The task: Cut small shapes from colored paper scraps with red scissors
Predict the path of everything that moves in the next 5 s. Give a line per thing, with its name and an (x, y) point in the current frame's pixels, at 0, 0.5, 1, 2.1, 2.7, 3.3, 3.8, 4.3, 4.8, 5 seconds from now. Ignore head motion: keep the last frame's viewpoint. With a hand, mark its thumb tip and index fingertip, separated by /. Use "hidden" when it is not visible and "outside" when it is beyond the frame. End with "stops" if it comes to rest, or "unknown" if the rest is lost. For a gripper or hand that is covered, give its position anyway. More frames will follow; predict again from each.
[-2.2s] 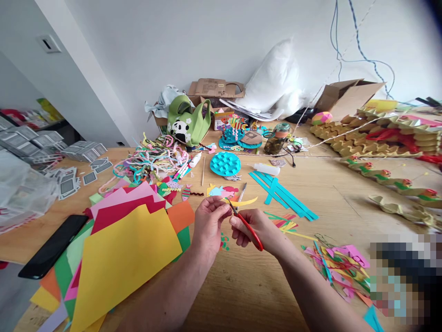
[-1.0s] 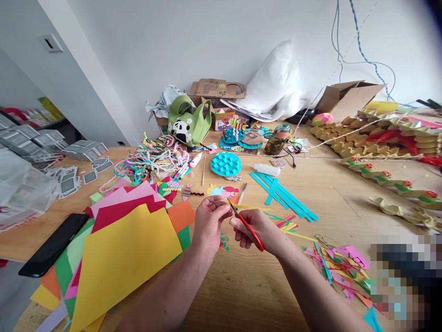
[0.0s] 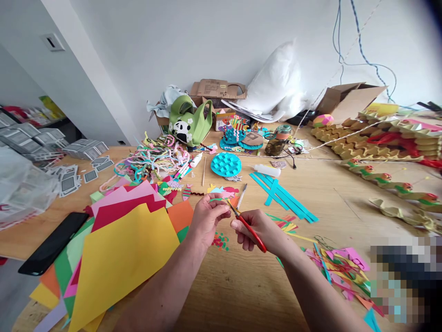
yellow paper strip: (229, 203) (229, 203) (229, 203) (228, 205) (230, 209) (231, 213) stops

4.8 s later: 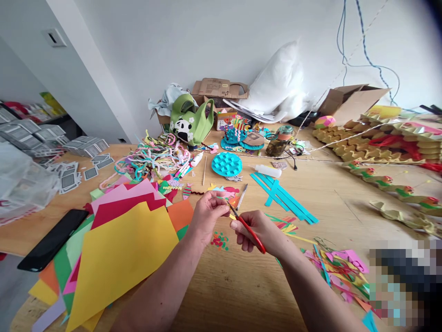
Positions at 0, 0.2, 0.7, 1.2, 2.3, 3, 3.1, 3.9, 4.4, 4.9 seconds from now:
red-handled scissors: (247, 227) (247, 227) (248, 229) (248, 229) (279, 209) (275, 212) (270, 217) (261, 229) (254, 229) (245, 230)
yellow paper strip: (231, 215) (231, 215) (232, 214) (229, 208) (253, 205) (251, 209) (247, 214) (239, 223) (251, 223) (218, 195)
left hand: (231, 207)/(225, 195) (231, 208)/(225, 196) (231, 208)/(225, 197) (230, 210)/(226, 197) (221, 231)/(225, 230) (222, 218)/(225, 219) (226, 208)/(226, 208) (236, 216)/(241, 212) (239, 228)/(241, 231) (223, 199)/(218, 197)
right hand: (227, 225)/(239, 235) (227, 226)/(239, 236) (227, 228)/(240, 237) (227, 230)/(243, 237) (257, 205)/(261, 204) (254, 209)/(258, 209) (250, 214)/(254, 212) (245, 225)/(249, 227) (249, 222)/(248, 219) (226, 223)/(233, 235)

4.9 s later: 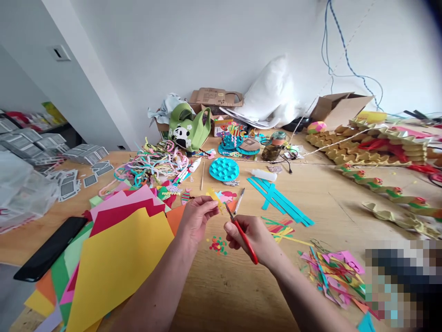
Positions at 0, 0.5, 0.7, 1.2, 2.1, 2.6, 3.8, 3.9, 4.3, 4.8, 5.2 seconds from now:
left hand: (220, 203)/(215, 201) (219, 201)/(212, 202) (221, 202)/(214, 202) (223, 202)/(216, 204) (225, 203)/(220, 207) (226, 206)/(224, 212) stops

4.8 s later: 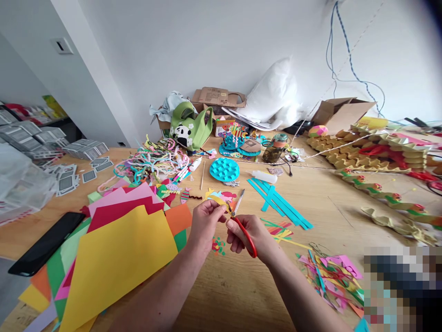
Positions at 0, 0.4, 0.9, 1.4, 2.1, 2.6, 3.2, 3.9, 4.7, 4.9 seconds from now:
yellow paper strip: (218, 200) (219, 200) (221, 200) (222, 201) (222, 203) (222, 204) (224, 205) (226, 208) (230, 208) (232, 209)

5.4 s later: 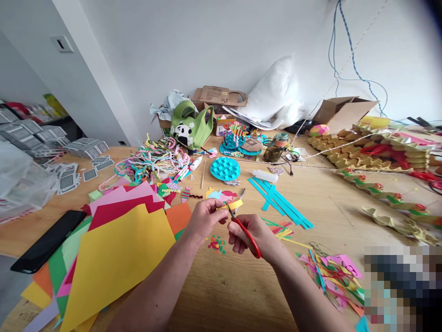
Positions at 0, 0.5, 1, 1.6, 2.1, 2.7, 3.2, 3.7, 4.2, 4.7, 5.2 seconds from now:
yellow paper strip: (233, 206) (235, 207) (233, 211) (229, 209) (227, 208) (227, 208) (228, 207) (228, 209) (229, 216) stops

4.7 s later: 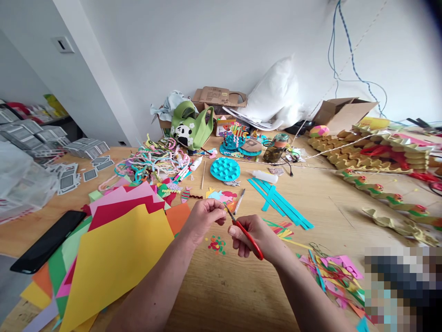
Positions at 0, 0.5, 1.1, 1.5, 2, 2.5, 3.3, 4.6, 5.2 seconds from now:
red-handled scissors: (245, 232) (245, 232) (245, 232) (245, 231) (245, 232) (245, 231) (256, 222) stops
yellow paper strip: (229, 215) (228, 216) (228, 217) (229, 218) (227, 221) (227, 225) stops
left hand: (227, 212)/(225, 213) (227, 212)/(225, 213) (228, 213)/(226, 214) (228, 212)/(226, 214) (228, 213)/(226, 214) (227, 212)/(226, 213) (233, 217)/(233, 220) (232, 216)/(238, 216) (232, 215)/(234, 216)
right hand: (224, 232)/(236, 241) (224, 231)/(236, 240) (224, 232)/(237, 241) (225, 233)/(235, 240) (224, 232)/(236, 240) (225, 229)/(236, 240) (232, 218)/(241, 216) (236, 213)/(242, 213) (234, 217)/(241, 217)

